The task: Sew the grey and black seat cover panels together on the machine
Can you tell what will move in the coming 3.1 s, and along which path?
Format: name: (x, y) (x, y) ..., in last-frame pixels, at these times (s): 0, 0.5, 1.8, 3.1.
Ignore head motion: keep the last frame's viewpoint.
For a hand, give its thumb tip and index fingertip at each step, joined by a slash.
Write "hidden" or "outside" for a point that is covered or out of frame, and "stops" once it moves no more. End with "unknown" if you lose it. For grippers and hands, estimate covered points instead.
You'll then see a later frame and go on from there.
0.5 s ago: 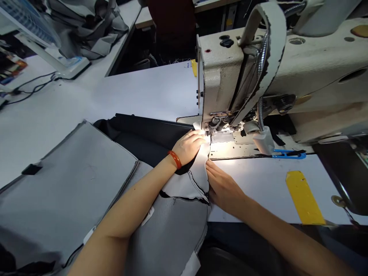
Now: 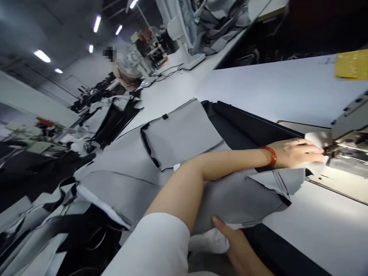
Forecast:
grey and black seat cover: (198, 157) (205, 160) (213, 144) (203, 162)
left hand: (309, 157)/(286, 161) (315, 161)/(323, 161) (313, 151)/(316, 154) (80, 160)/(78, 161)
right hand: (216, 221)/(209, 215) outside/(230, 252) (283, 173)/(270, 171) unknown

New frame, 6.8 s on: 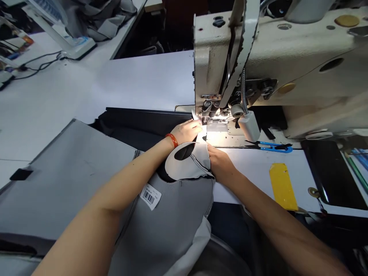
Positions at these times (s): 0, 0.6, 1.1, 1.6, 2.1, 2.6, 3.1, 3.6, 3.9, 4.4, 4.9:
grey and black seat cover: (121, 176) (117, 174) (117, 169) (124, 160) (139, 152) (123, 157) (127, 153) (133, 148) (134, 145) (137, 118) (131, 127)

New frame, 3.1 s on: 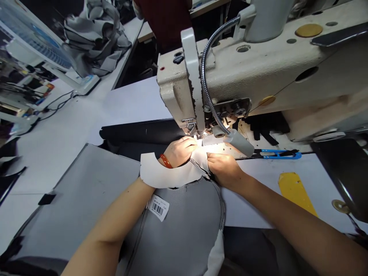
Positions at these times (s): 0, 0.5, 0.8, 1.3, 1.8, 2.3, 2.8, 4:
grey and black seat cover: (124, 182) (128, 178) (130, 173) (131, 145) (126, 155) (119, 165) stops

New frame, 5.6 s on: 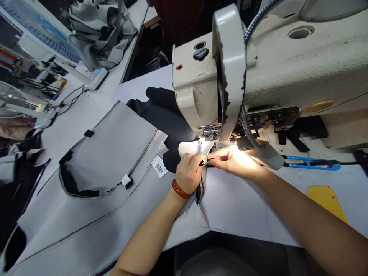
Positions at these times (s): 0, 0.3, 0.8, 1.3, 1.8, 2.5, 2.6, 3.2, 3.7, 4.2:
left hand: (198, 159)/(205, 159) (199, 159)/(205, 160) (199, 158)/(202, 166) (197, 159)/(205, 164) (200, 158)/(204, 164) (202, 156)/(205, 162) (203, 156)/(205, 165) stops
right hand: (210, 162)/(206, 165) (208, 161)/(213, 164) (209, 158)/(214, 166) (211, 162)/(212, 164) (212, 158)/(206, 162) (211, 160)/(209, 164) (211, 160)/(210, 164) (210, 160)/(208, 163) (210, 166)/(213, 166) (209, 159)/(205, 163)

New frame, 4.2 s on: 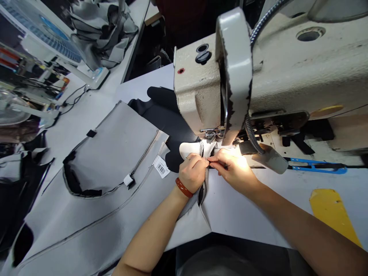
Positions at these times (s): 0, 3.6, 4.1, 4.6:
grey and black seat cover: (134, 169) (130, 146) stops
left hand: (205, 158)/(207, 168) (211, 151)/(212, 154) (210, 147)/(211, 151) (207, 143)/(211, 145)
right hand: (210, 161)/(207, 164) (220, 150)/(216, 153) unknown

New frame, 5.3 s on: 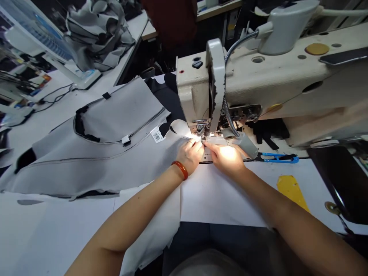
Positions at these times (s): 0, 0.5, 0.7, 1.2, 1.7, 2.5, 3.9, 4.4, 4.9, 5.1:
grey and black seat cover: (124, 140) (124, 139) (125, 138) (124, 138) (124, 137) (105, 146) (99, 145) (103, 153) (84, 211) (91, 199)
left hand: (198, 148)/(201, 150) (200, 145)/(199, 149) (200, 145)/(199, 149) (199, 142)/(199, 146) (200, 146)/(200, 149) (182, 153)/(181, 138) (140, 153)/(146, 158) (68, 211)/(77, 195) (144, 205)/(141, 204) (152, 145)/(156, 138)
right hand: (214, 152)/(206, 146) (212, 153)/(205, 146) (212, 153)/(205, 147) (212, 152)/(204, 147) (212, 153)/(204, 147) (211, 169)/(202, 164) (169, 154)/(164, 157) (162, 157)/(150, 148) (161, 146)/(157, 137) (162, 172)/(164, 151)

